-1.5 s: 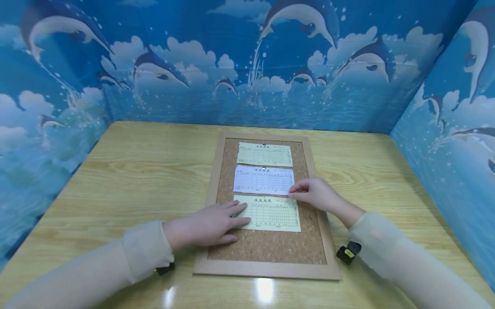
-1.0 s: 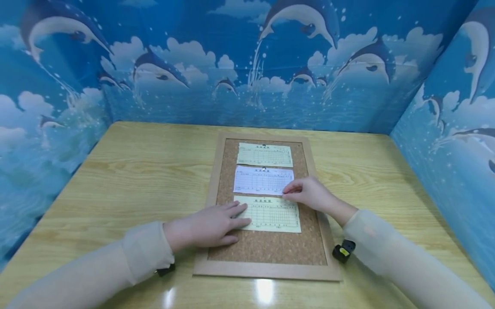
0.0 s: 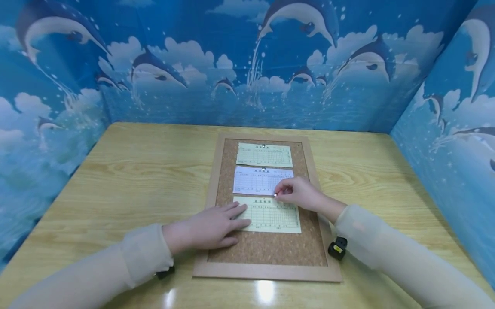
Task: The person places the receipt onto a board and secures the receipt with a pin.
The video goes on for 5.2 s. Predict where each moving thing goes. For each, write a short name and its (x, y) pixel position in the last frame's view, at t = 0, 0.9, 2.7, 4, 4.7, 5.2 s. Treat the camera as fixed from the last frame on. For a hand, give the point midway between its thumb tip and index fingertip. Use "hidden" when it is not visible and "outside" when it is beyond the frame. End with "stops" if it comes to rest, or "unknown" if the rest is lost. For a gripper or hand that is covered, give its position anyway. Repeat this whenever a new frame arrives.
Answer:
small metal thumbtack: (275, 196) (266, 197) stops
right hand: (274, 198) (264, 198) stops

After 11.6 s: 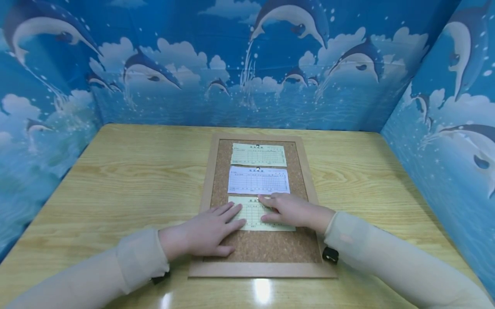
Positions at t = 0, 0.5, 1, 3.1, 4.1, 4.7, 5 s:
right hand: (258, 208) (259, 208) (258, 209) (258, 209) (260, 210) (273, 210) (278, 209)

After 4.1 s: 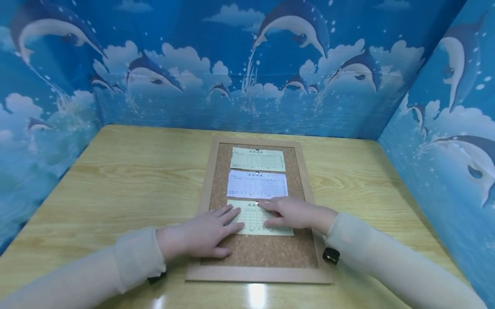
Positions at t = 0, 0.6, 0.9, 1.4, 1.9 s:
left hand: (239, 239) (239, 240) (238, 240) (228, 224) (213, 202)
right hand: (259, 213) (272, 214) (277, 213) (292, 203) (297, 195)

